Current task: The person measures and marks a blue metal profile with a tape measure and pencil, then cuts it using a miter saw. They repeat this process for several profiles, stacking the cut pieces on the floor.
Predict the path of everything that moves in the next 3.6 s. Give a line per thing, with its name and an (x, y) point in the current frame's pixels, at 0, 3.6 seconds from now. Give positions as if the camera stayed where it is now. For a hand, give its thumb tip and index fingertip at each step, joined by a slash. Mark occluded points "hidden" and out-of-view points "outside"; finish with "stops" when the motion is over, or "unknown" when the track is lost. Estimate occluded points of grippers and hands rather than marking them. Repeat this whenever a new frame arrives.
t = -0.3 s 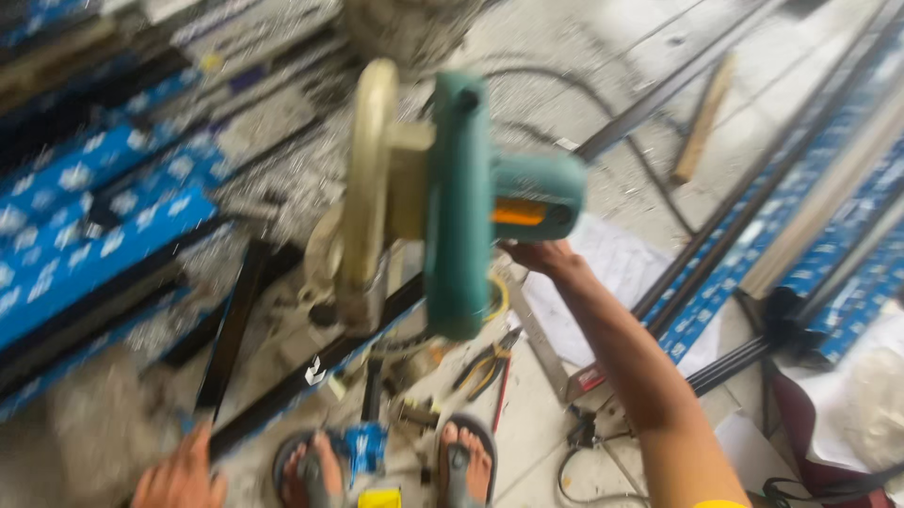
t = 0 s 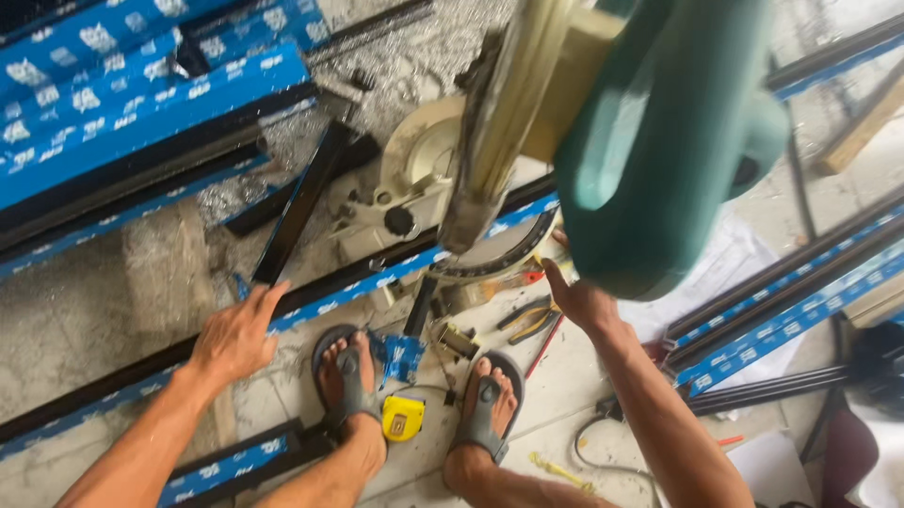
yellow tape measure: (403, 418) (350, 318)
long blue and black metal profile: (381, 268) (469, 211)
right hand: (546, 268)/(553, 232) (673, 192)/(663, 183)

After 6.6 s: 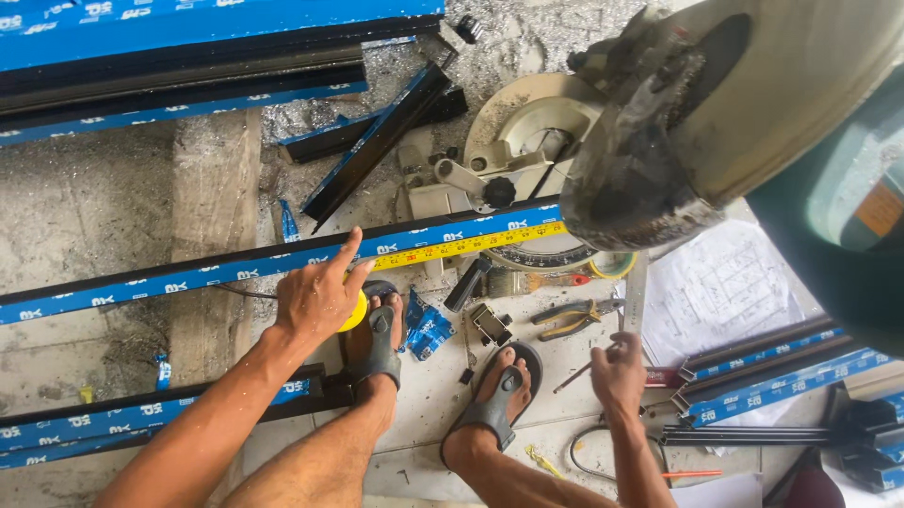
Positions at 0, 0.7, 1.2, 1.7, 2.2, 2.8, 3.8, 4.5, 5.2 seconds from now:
yellow tape measure: (349, 310) (349, 308) (348, 306) (351, 307) (349, 309) (351, 308) (351, 310) (321, 374) (439, 370)
red pencil: (582, 371) (527, 258) (513, 240) (518, 239) (521, 240) (520, 234) (521, 239) (689, 323) (610, 377)
left hand: (369, 273)/(359, 243) (368, 266)/(358, 236) (367, 266)/(360, 237) (368, 265)/(360, 237) (370, 267)/(360, 239) (369, 266)/(359, 238) (370, 269)/(359, 241) (369, 342)/(373, 353) (482, 343)/(473, 342)
right hand: (597, 359)/(613, 343) (478, 246)/(460, 251) (471, 247)/(464, 240) (472, 246)/(463, 240) (471, 245)/(463, 240) (472, 246)/(465, 241) (471, 246)/(465, 240) (638, 268)/(635, 260) (556, 333)/(531, 324)

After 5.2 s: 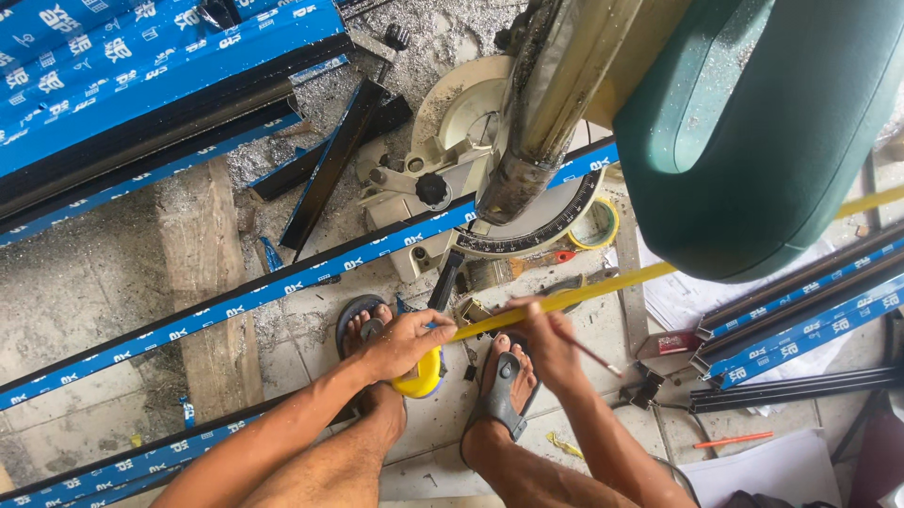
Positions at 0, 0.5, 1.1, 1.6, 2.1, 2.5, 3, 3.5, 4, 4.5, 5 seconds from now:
yellow tape measure: (417, 371) (464, 359) (595, 360) stops
red pencil: (582, 349) (528, 377) (580, 343) (610, 323) (605, 329) stops
long blue and black metal profile: (395, 237) (395, 237) (384, 243) (392, 238) (386, 242) (396, 219) (417, 201) (427, 205) (360, 251) (364, 257) (363, 258)
miter saw with teal handle: (621, 113) (621, 113) (621, 113) (621, 113) (621, 113) (621, 113) (621, 113) (672, 73) (610, 140) (606, 152) (603, 157)
left hand: (456, 337)/(455, 338) (487, 322)/(479, 303) (347, 252)/(331, 248) (344, 250)/(327, 259) (344, 289)/(307, 267) (417, 233)/(356, 191) (424, 225)/(368, 191) (423, 228)/(377, 204) (409, 225)/(383, 195) stops
right hand: (532, 315)/(507, 310) (460, 368)/(455, 342) (605, 363)/(606, 345) (632, 344)/(640, 345) (625, 346)/(649, 329) (634, 344)/(655, 327) outside (674, 111)/outside (544, 288)/(647, 238) (534, 292)/(622, 247) (534, 292)/(608, 249)

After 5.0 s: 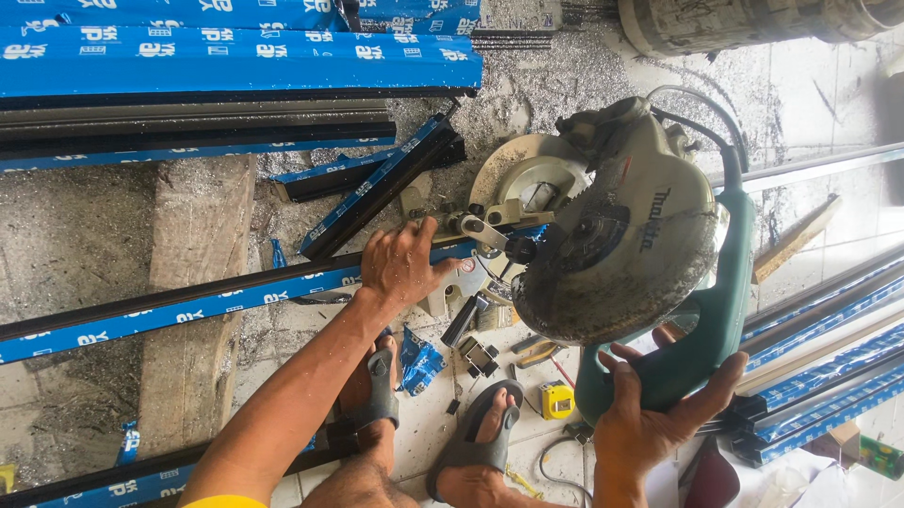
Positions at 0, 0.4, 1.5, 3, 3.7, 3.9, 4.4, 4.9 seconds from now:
long blue and black metal profile: (353, 272) (351, 271) (455, 245) (448, 247) (448, 246) (447, 247) (349, 267) (338, 270)
miter saw with teal handle: (636, 254) (637, 250) (729, 210) (724, 206) (718, 202) (708, 217) (649, 249) (634, 244)
right hand: (626, 370)/(742, 366) (626, 370)/(740, 369) (834, 298)/outside (498, 256)/(524, 252) (891, 281)/outside (862, 302)/outside (654, 376)/(781, 351) (620, 374)/(735, 362)

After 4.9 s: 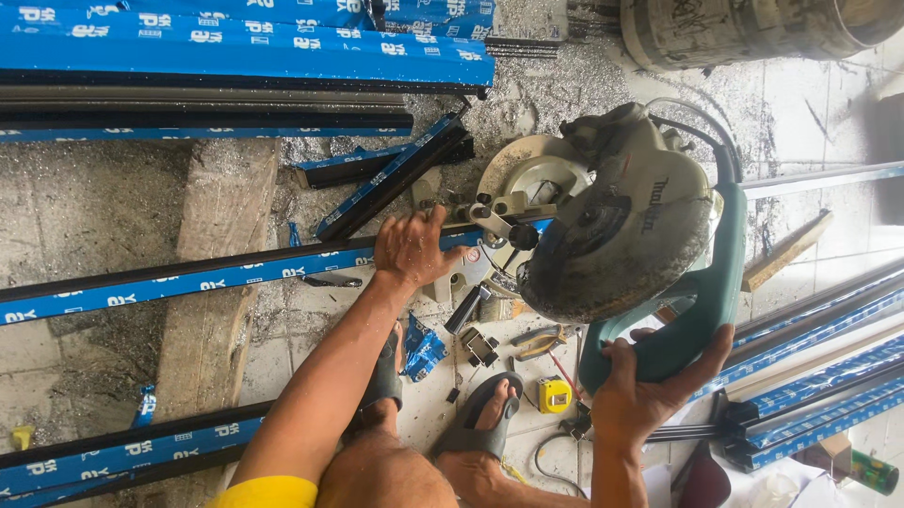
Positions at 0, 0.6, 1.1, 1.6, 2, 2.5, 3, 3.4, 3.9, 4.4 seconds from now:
long blue and black metal profile: (353, 254) (349, 255) (344, 254) (347, 253) (364, 252) (461, 237) stops
miter saw with teal handle: (636, 240) (632, 236) (629, 234) (628, 238) (632, 241) (616, 249) (609, 245) (606, 246) (602, 247) (596, 248)
right hand: (621, 352)/(729, 338) (611, 349)/(716, 342) (609, 350)/(709, 342) (608, 350)/(707, 339) (609, 348)/(701, 336) (594, 342)/(668, 326) (577, 346)/(633, 333) (569, 342)/(620, 332) (558, 341)/(614, 332) (547, 339)/(597, 331)

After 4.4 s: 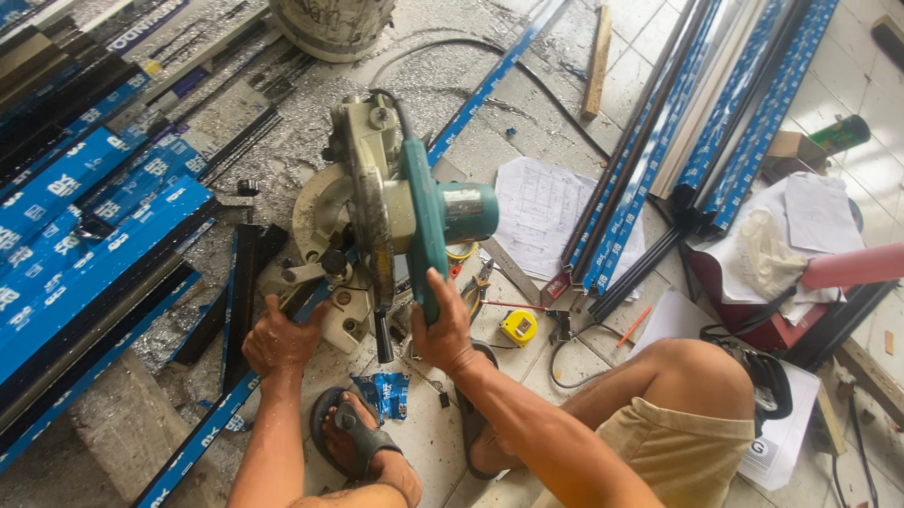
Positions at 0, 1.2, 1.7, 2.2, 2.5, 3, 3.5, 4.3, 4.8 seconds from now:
long blue and black metal profile: (305, 305) (288, 320) (284, 323) (281, 326) (283, 330) (287, 328) (177, 471) (159, 497) (179, 498)
shorter blue and black metal profile piece: hidden (527, 53) (642, 108) (662, 152) (644, 178) (638, 182) (638, 182) hidden hidden
miter saw with teal handle: (400, 219) (384, 132) stops
left hand: (330, 310)/(279, 313) (303, 328)/(258, 314) unknown
right hand: (418, 314)/(429, 279) (407, 192)/(414, 180) (582, 250)/(589, 238) (625, 251)/(632, 251) (600, 243)/(644, 254) (588, 248)/(630, 233) (421, 338)/(384, 301) (324, 298)/(308, 299) (338, 310)/(338, 324)

